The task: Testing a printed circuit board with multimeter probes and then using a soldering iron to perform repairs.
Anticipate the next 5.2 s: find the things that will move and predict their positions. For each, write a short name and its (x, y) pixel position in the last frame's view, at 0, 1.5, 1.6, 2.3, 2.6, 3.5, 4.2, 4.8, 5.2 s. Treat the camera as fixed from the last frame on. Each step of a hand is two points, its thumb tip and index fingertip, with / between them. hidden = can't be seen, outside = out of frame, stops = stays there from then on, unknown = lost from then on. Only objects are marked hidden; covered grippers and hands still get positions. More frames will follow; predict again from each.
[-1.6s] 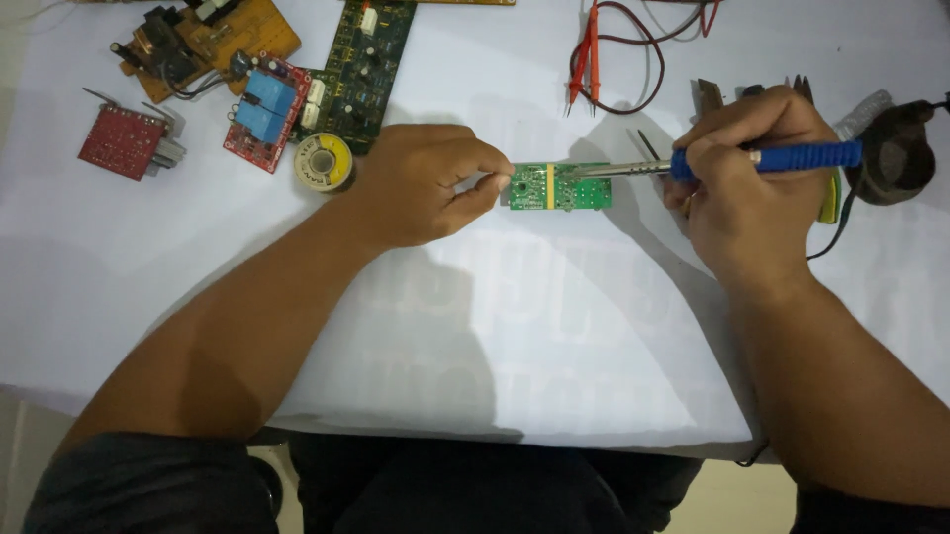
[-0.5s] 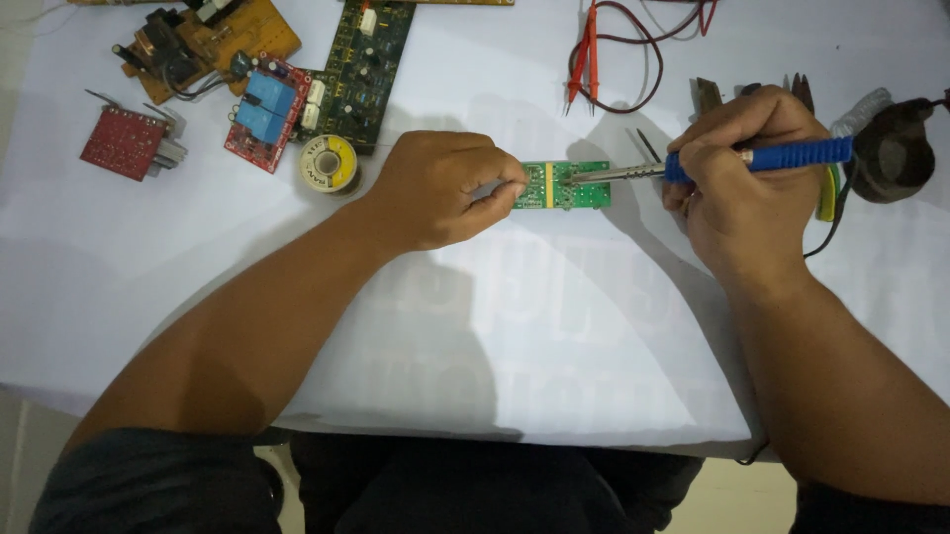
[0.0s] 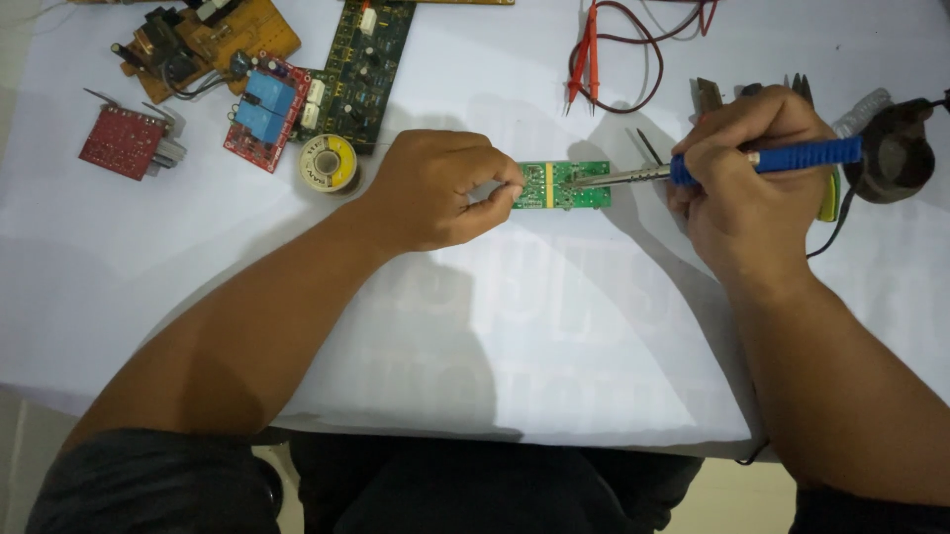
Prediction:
left hand: (506, 181)/(509, 196) (507, 187)/(508, 199) (507, 185)/(508, 200) (509, 184)/(510, 199) (509, 185)/(512, 199) (512, 186)/(518, 197) (514, 168)/(521, 174) (509, 170)/(512, 184) (509, 171)/(512, 183)

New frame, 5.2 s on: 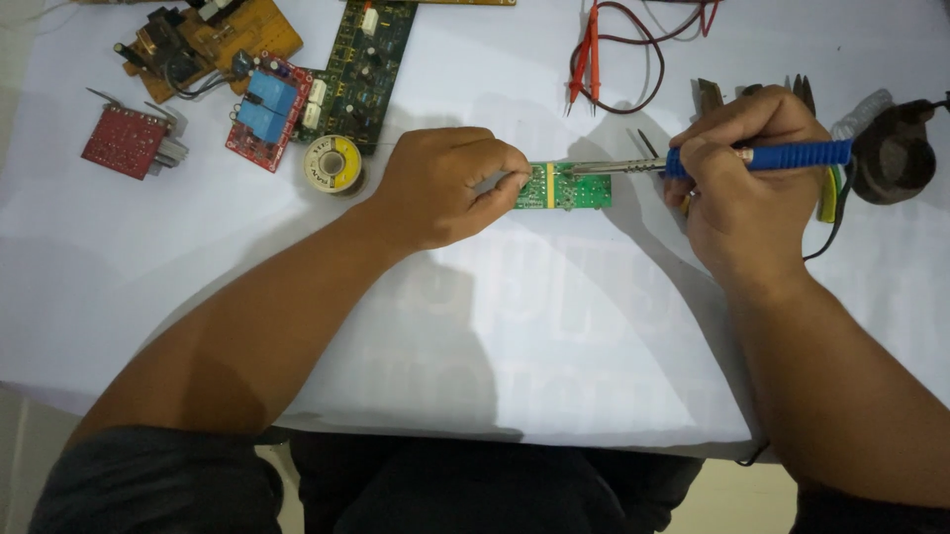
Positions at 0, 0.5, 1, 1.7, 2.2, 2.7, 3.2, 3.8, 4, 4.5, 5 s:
right hand: (695, 140)/(710, 149) (712, 143)/(726, 150) (704, 138)/(722, 144) (710, 144)/(722, 153) (706, 146)/(723, 149) (716, 151)/(730, 150) (716, 151)/(729, 156) (713, 142)/(727, 150) stops

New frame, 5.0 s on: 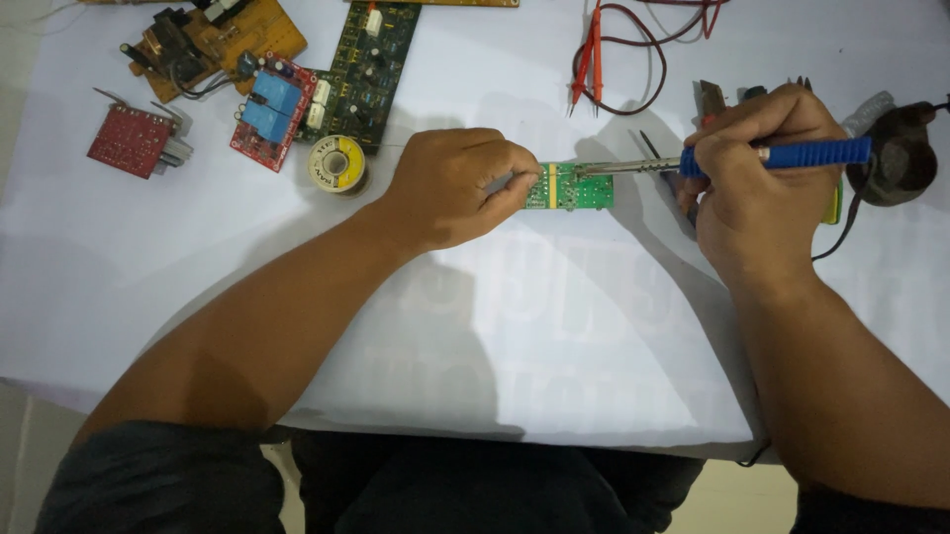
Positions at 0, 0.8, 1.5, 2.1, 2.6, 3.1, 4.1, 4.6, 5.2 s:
small green circuit board with yellow transformer: (564, 185) (564, 185) (564, 185) (563, 187) (553, 151) (553, 147) (565, 111) (562, 134) (562, 136)
blue-handled soldering iron: (724, 159) (926, 194) outside outside outside outside outside outside hidden
left hand: (520, 168)/(525, 182) (464, 111)/(483, 79) (474, 148)/(480, 85) (527, 227)/(542, 168) (508, 157)/(533, 126) (509, 167)/(529, 113) (542, 169)/(542, 70) (526, 179)/(549, 96) (524, 177)/(552, 102)
right hand: (713, 144)/(724, 152) outside outside (610, 239)/(601, 169) (589, 141)/(570, 146) (586, 191)/(581, 113) (549, 166)/(555, 137) (547, 178)/(546, 170) (543, 177)/(543, 174)

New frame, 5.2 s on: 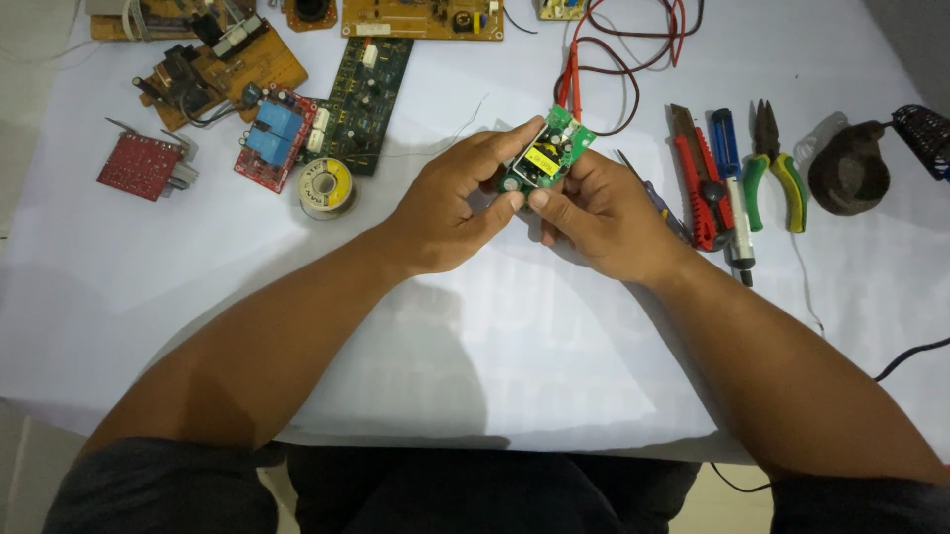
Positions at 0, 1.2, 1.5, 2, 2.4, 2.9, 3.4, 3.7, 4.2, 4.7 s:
left hand: (512, 193)/(535, 125) (507, 184)/(515, 122) (510, 187)/(517, 114) (508, 184)/(520, 122) (503, 182)/(521, 127) (504, 181)/(520, 126) (502, 177)/(513, 119) (509, 182)/(513, 131) (513, 177)/(518, 119) (514, 180)/(514, 117)
right hand: (529, 193)/(529, 190) (547, 180)/(549, 167) (544, 185)/(558, 173) (541, 187)/(557, 171) (539, 188)/(551, 166) (542, 186)/(551, 164) (554, 185)/(567, 166) (612, 257)/(643, 224) (537, 411)/(561, 438) (556, 190)/(577, 106)

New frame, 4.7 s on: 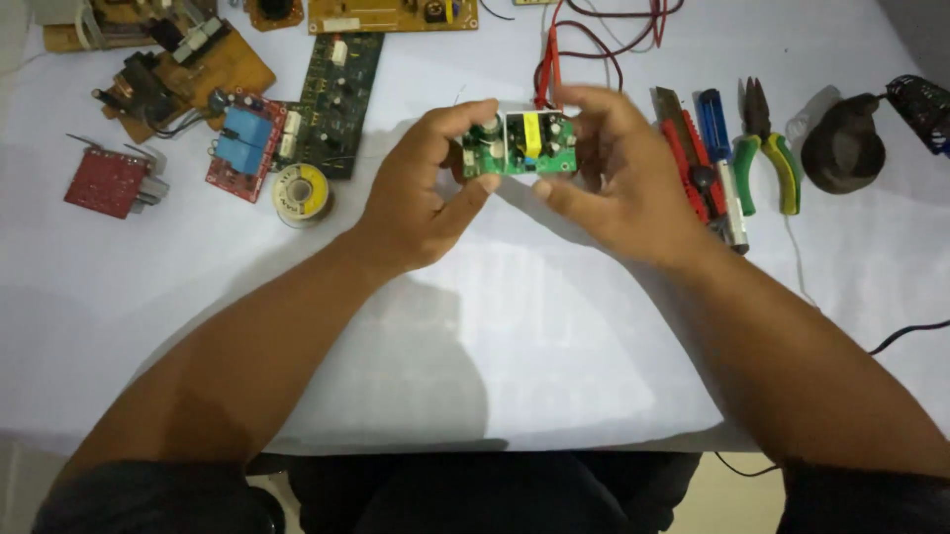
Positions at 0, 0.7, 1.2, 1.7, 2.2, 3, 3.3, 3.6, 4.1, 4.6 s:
small green circuit board with yellow transformer: (520, 144) (523, 161) (522, 154) (523, 155) (507, 193) (512, 196) (511, 193) (505, 187) stops
small grey-handled screwdriver: (598, 155) (598, 155) (598, 155) (598, 155) (598, 155) (648, 189) (630, 140) (561, 169) (544, 199) (533, 203)
left hand: (492, 178)/(489, 110) (492, 185)/(496, 129) (494, 178)/(493, 123) (494, 178)/(492, 119) (514, 213)/(507, 166) (518, 222)/(512, 174) (517, 218)/(511, 170) (509, 217)/(498, 170) (511, 221)/(504, 163) (511, 222)/(509, 166)
right hand: (538, 184)/(555, 95) (539, 190)/(551, 130) (535, 190)/(549, 129) (533, 190)/(547, 126) (521, 218)/(517, 160) (643, 178)/(670, 178) (639, 147)/(651, 144) (591, 185)/(570, 171) (580, 202)/(543, 191) (555, 209)/(538, 191)

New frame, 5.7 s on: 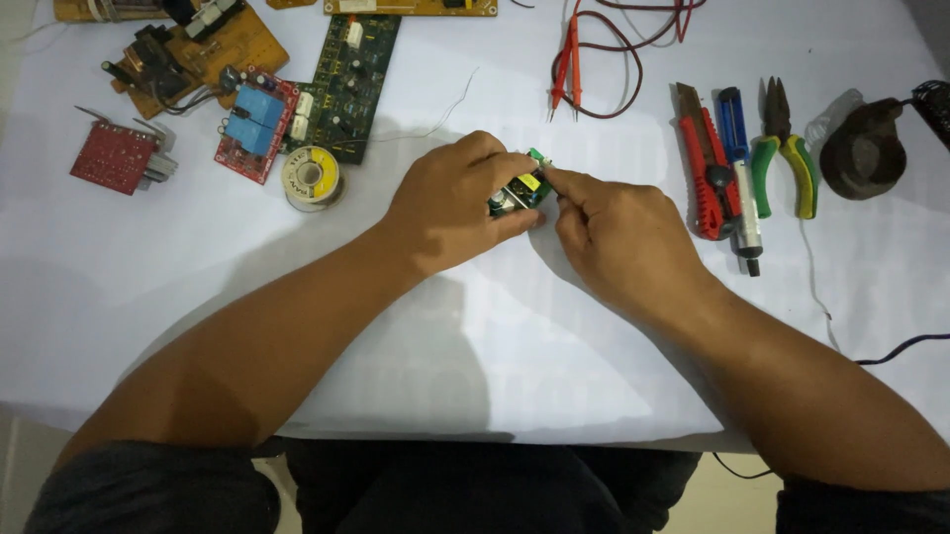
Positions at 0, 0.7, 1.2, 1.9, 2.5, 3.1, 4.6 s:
small grey-handled screwdriver: (563, 200) (573, 197) (569, 193) (567, 192) (574, 196) (574, 185) (568, 181)
right hand: (575, 203)/(550, 182) (571, 202)/(583, 189) (577, 197)/(591, 212) (578, 197)/(583, 200) (569, 210)/(586, 192) stops

